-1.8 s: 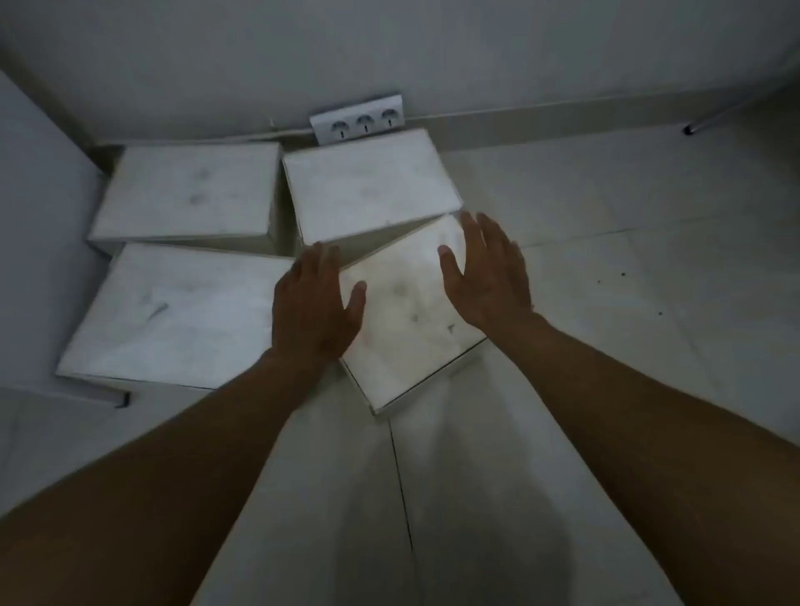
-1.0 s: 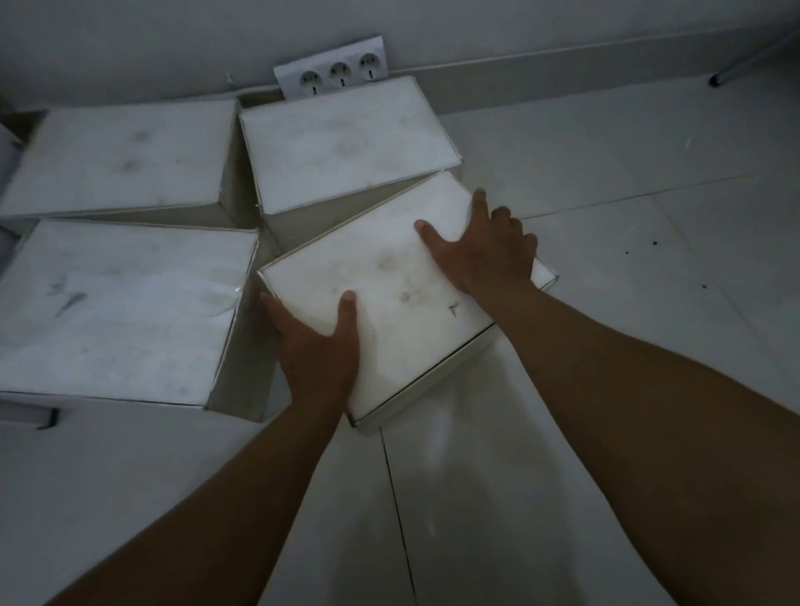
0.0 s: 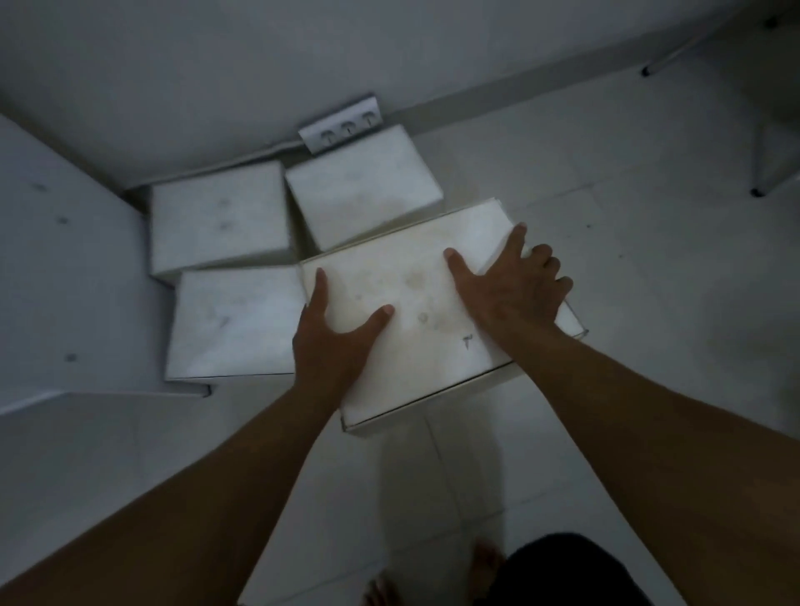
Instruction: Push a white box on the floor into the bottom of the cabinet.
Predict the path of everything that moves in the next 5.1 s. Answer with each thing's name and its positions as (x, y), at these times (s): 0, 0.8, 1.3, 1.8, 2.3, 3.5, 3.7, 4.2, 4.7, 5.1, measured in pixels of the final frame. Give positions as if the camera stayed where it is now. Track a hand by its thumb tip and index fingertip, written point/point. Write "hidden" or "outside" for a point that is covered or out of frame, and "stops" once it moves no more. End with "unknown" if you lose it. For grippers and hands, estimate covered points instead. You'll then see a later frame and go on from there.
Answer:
white box with brown spots: (431, 312) (235, 267) outside outside outside (59, 584) (49, 575) outside (17, 565) (43, 513)
left hand: (387, 302)/(316, 264) (163, 251)/(76, 184) outside outside outside (36, 546)/(18, 502) (19, 547)/outside outside outside/(12, 546) (91, 548)/(43, 497)
right hand: (450, 251)/(528, 223) (305, 185)/(454, 139) outside/(224, 389) outside outside/(1, 597) outside/(71, 571) (96, 600)/(74, 556) (40, 585)/(42, 545) (93, 598)/(66, 545) (115, 537)/(93, 497)

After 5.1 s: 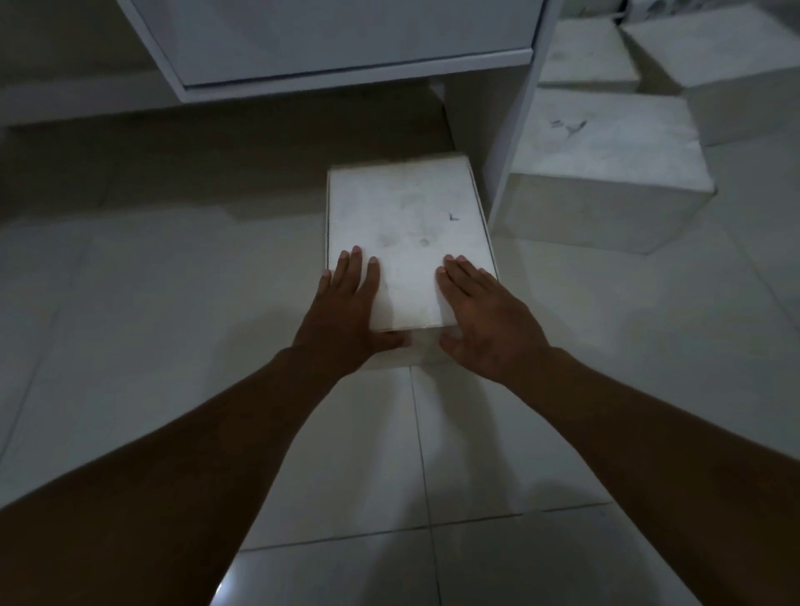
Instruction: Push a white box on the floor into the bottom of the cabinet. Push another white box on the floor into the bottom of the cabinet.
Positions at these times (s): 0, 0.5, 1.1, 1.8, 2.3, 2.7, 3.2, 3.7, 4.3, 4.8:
white box with brown spots: (406, 244) (420, 186) (414, 151) stops
white box with scuffed lid: (606, 150) (606, 150) (606, 150) (606, 150) (606, 150) (606, 150) (606, 150) (597, 145) (672, 145) (787, 133)
left hand: (411, 333)/(371, 251) (425, 261)/(391, 189) (417, 205)/(391, 145) (447, 193)/(435, 162) (634, 120)/(618, 107) (678, 88)/(650, 74) (614, 99)/(578, 80) (595, 116)/(506, 110) (677, 106)/(571, 83) outside/(674, 47)
right hand: (442, 327)/(440, 260) (459, 247)/(462, 198) (447, 202)/(448, 152) (478, 217)/(482, 187) (707, 107)/(722, 79) (767, 101)/(775, 82) (696, 114)/(718, 103) (661, 127)/(699, 139) (765, 123)/outside outside

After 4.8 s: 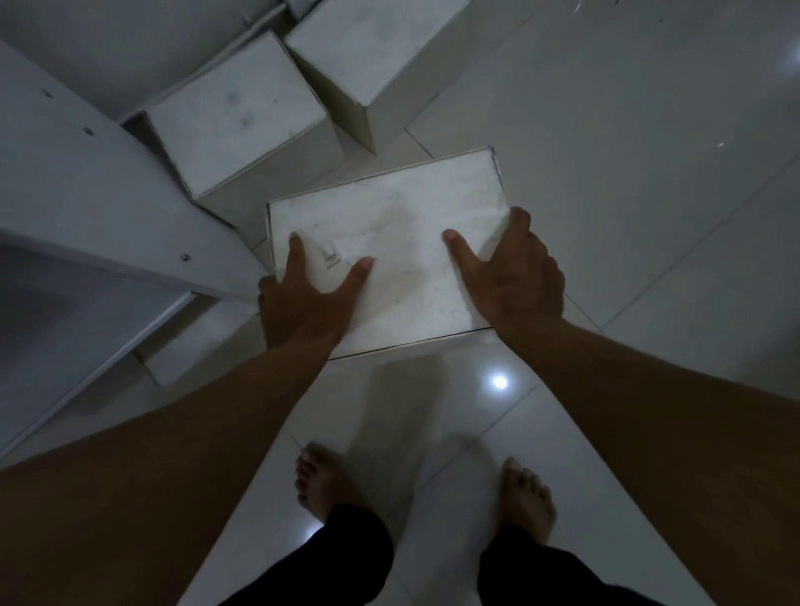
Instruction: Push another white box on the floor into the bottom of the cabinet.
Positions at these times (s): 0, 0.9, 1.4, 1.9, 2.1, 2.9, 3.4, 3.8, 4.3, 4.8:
white box with scuffed lid: (398, 254) (248, 518) outside (96, 574) (117, 543) (133, 529) (119, 536) (106, 563) (100, 541) (98, 475)
left hand: (369, 254)/(290, 229) (212, 530)/(126, 487) outside (80, 584)/(37, 576) (103, 553)/(54, 555) (104, 506)/(64, 481) (90, 538)/(48, 544) (134, 585)/(83, 536) (164, 583)/(99, 518) (169, 496)/(103, 455)
right hand: (453, 230)/(516, 210) (320, 475)/(410, 411) (138, 589)/(229, 509) (127, 527)/(184, 465) (143, 502)/(189, 446) (170, 575)/(133, 530) (181, 522)/(127, 509) outside/(128, 541) (181, 567)/(137, 520) (185, 480)/(158, 442)

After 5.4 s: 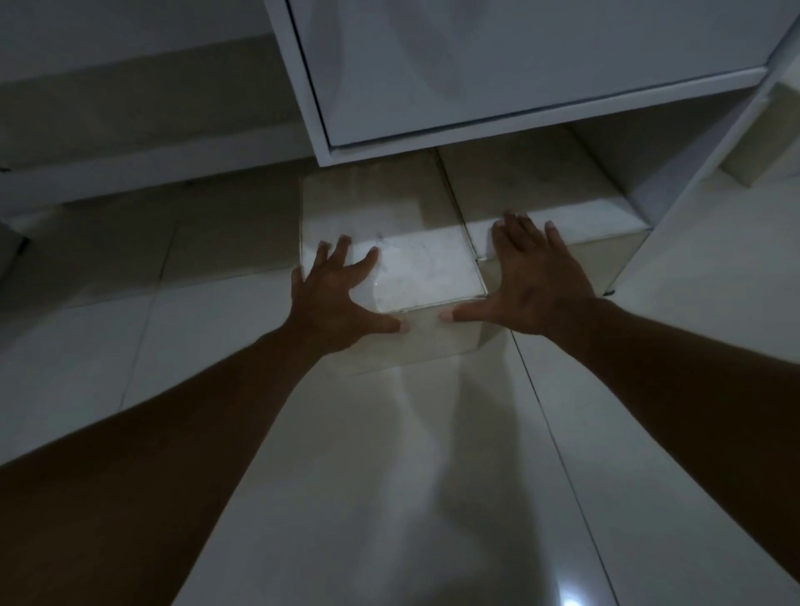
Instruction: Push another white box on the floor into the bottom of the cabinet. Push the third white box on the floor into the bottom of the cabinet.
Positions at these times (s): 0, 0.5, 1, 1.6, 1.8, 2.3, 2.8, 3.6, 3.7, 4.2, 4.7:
white box with scuffed lid: (388, 237) (385, 222) (386, 219) (388, 225) stops
left hand: (407, 324)/(373, 244) (401, 294)/(373, 223) (401, 290)/(375, 223) (482, 307)/(460, 239) (616, 269)/(579, 185) unknown
right hand: (446, 315)/(497, 216) (433, 283)/(493, 212) (433, 280)/(494, 215) (567, 311)/(566, 266) outside/(789, 230) unknown

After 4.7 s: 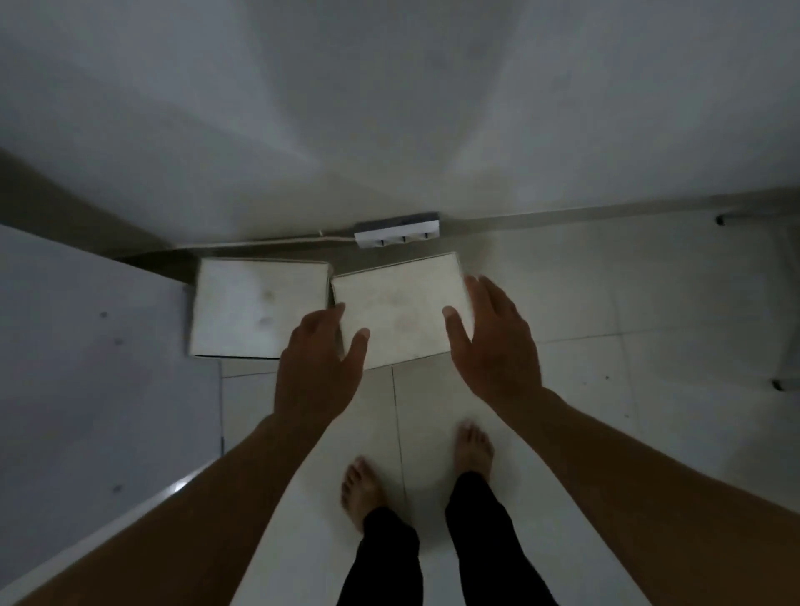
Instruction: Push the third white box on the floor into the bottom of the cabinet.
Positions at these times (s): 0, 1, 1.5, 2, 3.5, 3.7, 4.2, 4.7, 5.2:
left hand: (366, 331)/(341, 303) (379, 304)/(333, 296) (387, 308)/(349, 284) (379, 309)/(340, 272) unknown
right hand: (450, 306)/(471, 273) (420, 289)/(451, 261) (427, 294)/(458, 269) (452, 299)/(491, 273) unknown

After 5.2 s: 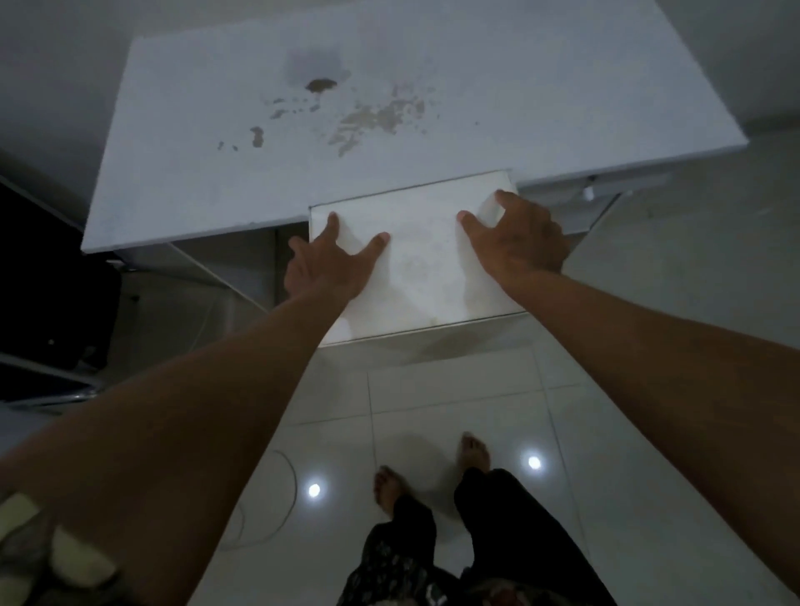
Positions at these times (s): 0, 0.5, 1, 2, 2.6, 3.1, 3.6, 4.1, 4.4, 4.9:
plain white box: (416, 259) (410, 318) (403, 328) (405, 332) (400, 321) (398, 323) (404, 315) (411, 294) (413, 281) (414, 261)
left hand: (385, 230)/(331, 212) (389, 302)/(351, 286) (390, 318)/(366, 306) (396, 317)/(383, 298) (384, 318)/(366, 304) (391, 338)/(377, 319) (404, 352)/(391, 318) (417, 327)/(416, 304) (415, 312)/(415, 290) (420, 290)/(414, 269)
right hand: (464, 209)/(497, 198) (441, 286)/(465, 272) (423, 310)/(441, 300) (399, 365)/(402, 337) (415, 343)/(408, 321) (403, 351)/(406, 327) (418, 352)/(418, 322) (434, 322)/(437, 302) (432, 312)/(447, 279) (431, 291)/(450, 258)

